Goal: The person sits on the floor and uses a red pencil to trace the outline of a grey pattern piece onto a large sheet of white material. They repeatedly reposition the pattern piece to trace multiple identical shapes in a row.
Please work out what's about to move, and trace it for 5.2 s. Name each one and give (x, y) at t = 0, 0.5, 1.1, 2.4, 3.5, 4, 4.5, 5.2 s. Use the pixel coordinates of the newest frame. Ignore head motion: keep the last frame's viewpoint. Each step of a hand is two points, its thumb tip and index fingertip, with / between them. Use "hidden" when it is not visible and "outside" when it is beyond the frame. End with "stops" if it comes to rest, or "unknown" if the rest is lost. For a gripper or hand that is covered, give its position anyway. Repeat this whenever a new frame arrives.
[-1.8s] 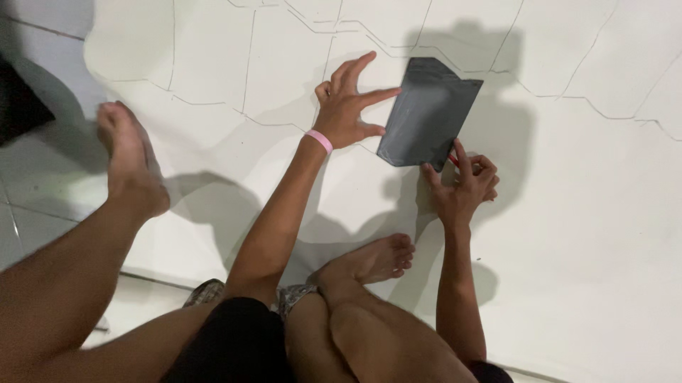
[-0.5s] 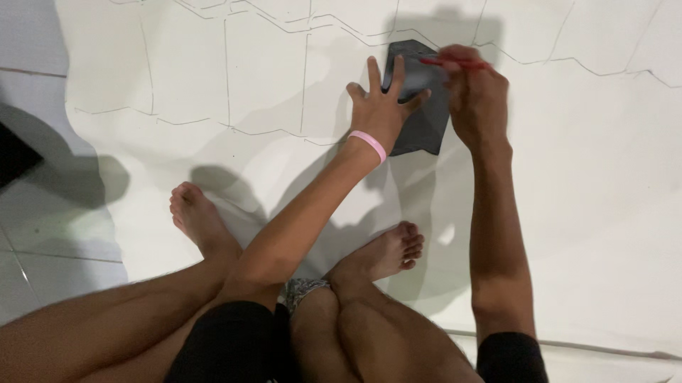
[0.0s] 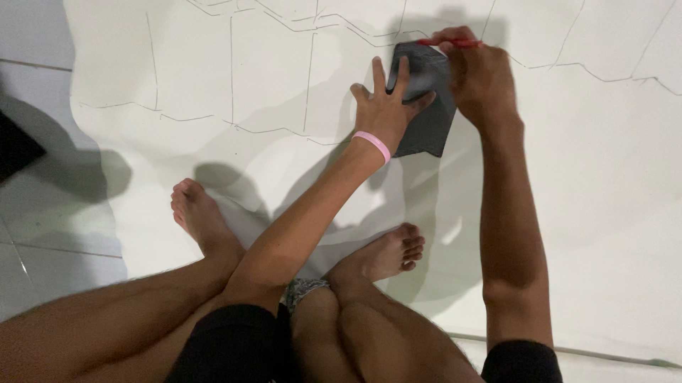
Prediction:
grey pattern piece: (424, 102) (428, 103) (428, 103) (485, 120) (483, 104) (485, 103) (469, 106) (465, 105)
red pencil: (450, 43) (504, 70) (403, 185) (521, 160) (512, 152) (514, 151) (490, 57) (564, 68)
left hand: (386, 127)/(433, 94) (382, 131)/(429, 93) (379, 120)/(430, 92) (437, 147)/(450, 93) (434, 142)/(451, 86) (431, 150)/(450, 84) (427, 121)/(475, 96) (413, 124)/(466, 99)
right hand: (447, 42)/(438, 44) (502, 67)/(496, 67) (405, 186)/(397, 171) (478, 173)/(518, 147) (475, 162)/(511, 135) (481, 163)/(511, 138) (496, 57)/(481, 60) (563, 67)/(552, 75)

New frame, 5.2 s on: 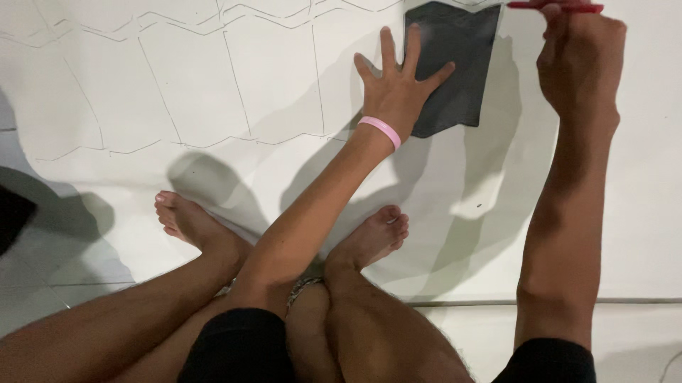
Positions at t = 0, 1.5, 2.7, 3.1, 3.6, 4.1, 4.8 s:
grey pattern piece: (450, 70) hidden (516, 61) (512, 64) (511, 67) (509, 66) (515, 66)
red pencil: (554, 6) (589, 167) (557, 100) (556, 97) (554, 103) (552, 100) (560, 103)
right hand: (553, 5)/(541, 17) (597, 162)/(579, 156) (505, 118)/(555, 80) (502, 117)/(550, 81) (502, 121)/(547, 87) (503, 122)/(546, 84) (509, 121)/(553, 89)

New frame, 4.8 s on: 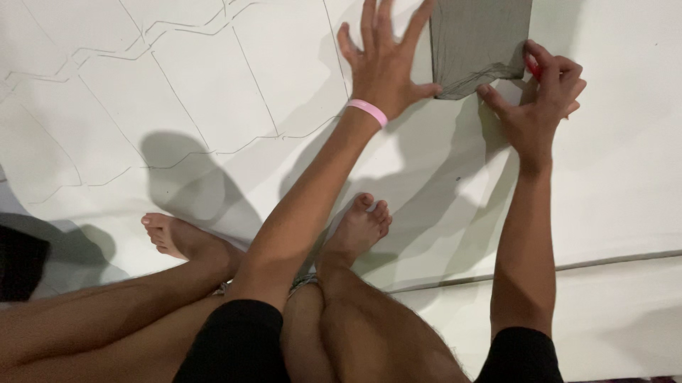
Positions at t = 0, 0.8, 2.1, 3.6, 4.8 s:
grey pattern piece: (481, 38) (449, 80) (460, 76) (545, 92) (522, 69)
red pencil: (535, 70) (445, 23) (454, 161) outside (572, 102)
left hand: (436, 99)/(426, 11) (416, 129)/(451, 85) (418, 110)/(460, 75) (413, 208)/(415, 182) (470, 124)/(476, 71)
right hand: (485, 96)/(526, 57) (447, 20)/(438, 21) (458, 168)/(450, 147) outside (527, 128)/(571, 76)

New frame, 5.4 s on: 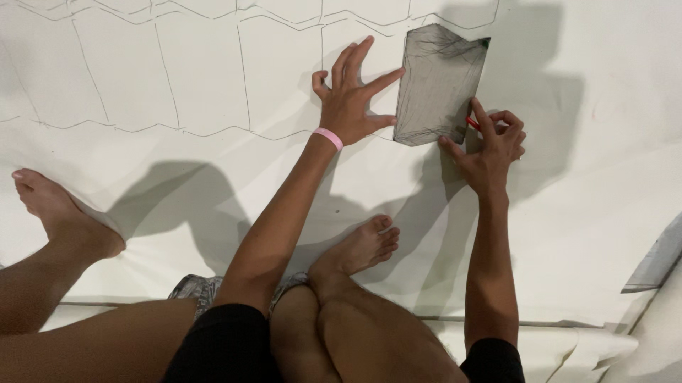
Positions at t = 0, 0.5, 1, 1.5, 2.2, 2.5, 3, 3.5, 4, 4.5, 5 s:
grey pattern piece: (439, 85) (438, 82) (424, 86) (427, 82) (427, 76) (424, 79) (422, 77) (393, 84) (322, 96) (148, 272) (205, 259)
red pencil: (475, 126) (478, 118) (434, 30) (478, 33) (469, 144) (412, 168) (476, 145) (456, 184) (402, 180) (407, 178) (449, 171)
left hand: (394, 130)/(403, 80) (396, 133)/(400, 73) (388, 111)/(427, 77) (385, 112)/(428, 74) (378, 106)/(426, 67) (379, 104)/(425, 68) (382, 108)/(426, 65) (406, 69)/(422, 36) (267, 98)/(271, 86) (118, 294)/(126, 283) (233, 306)/(233, 273)
right hand: (438, 144)/(473, 105) (448, 134)/(481, 100) (438, 33)/(427, 39) (475, 29)/(470, 32) (467, 142)/(467, 131) (422, 167)/(409, 150) (476, 142)/(472, 137) (456, 183)/(454, 179) (388, 191)/(389, 181) (389, 189)/(392, 180) (438, 193)/(444, 171)

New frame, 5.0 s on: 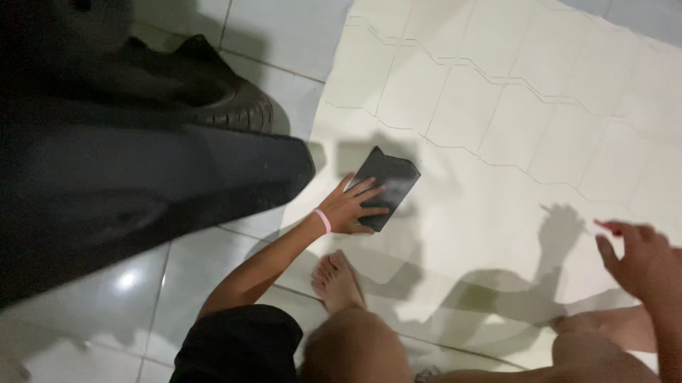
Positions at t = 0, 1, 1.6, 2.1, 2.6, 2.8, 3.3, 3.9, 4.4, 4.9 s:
grey pattern piece: (384, 188) (395, 170) (398, 170) (404, 170) (404, 167) (402, 166) (403, 164) (406, 160) (411, 144) (411, 142)
red pencil: (616, 228) (435, 210) (443, 211) (444, 212) (445, 210) (444, 208) (444, 208) (446, 204) (380, 162) (369, 159)
left hand: (371, 238)/(387, 213) (358, 184)/(367, 151) (359, 191)/(371, 151) (362, 191)/(374, 151) (369, 182)/(375, 146) (369, 183)/(373, 148) (369, 181)/(374, 145) (388, 163)/(386, 143) (402, 173)/(399, 153) (384, 174)/(403, 146)
right hand: (596, 240)/(606, 227) (394, 224)/(420, 183) (398, 221)/(426, 181) (401, 221)/(429, 181) (399, 217)/(429, 178) (397, 216)/(427, 177) (400, 216)/(429, 176) (405, 215)/(431, 175) (379, 168)/(378, 164) (370, 174)/(364, 163)

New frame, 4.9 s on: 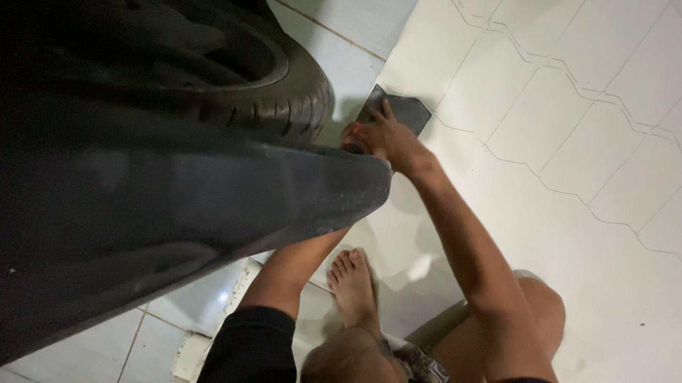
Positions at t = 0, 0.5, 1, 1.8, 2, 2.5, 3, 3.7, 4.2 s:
grey pattern piece: (396, 117) (384, 133) (393, 133) (397, 113) (400, 111) (396, 104) (385, 110) (359, 119) (438, 176)
red pencil: (354, 130) (397, 88) (459, 115) (392, 192) (397, 187) (410, 175) (466, 224) (466, 217) (459, 220)
left hand: (364, 148)/(389, 120) (383, 134)/(393, 112) (406, 136)/(385, 98) (378, 123)/(401, 117) (390, 126)/(408, 115) (389, 131)/(402, 114) (407, 175)/(408, 137) (356, 158)/(344, 139) (393, 173)/(401, 141)
right hand: (353, 146)/(347, 134) (403, 95)/(399, 89) (456, 116)/(448, 111) (389, 195)/(383, 180) (361, 183)/(365, 179) (404, 176)/(402, 169) (463, 218)/(456, 216) (461, 215)/(457, 213) (423, 223)/(458, 197)

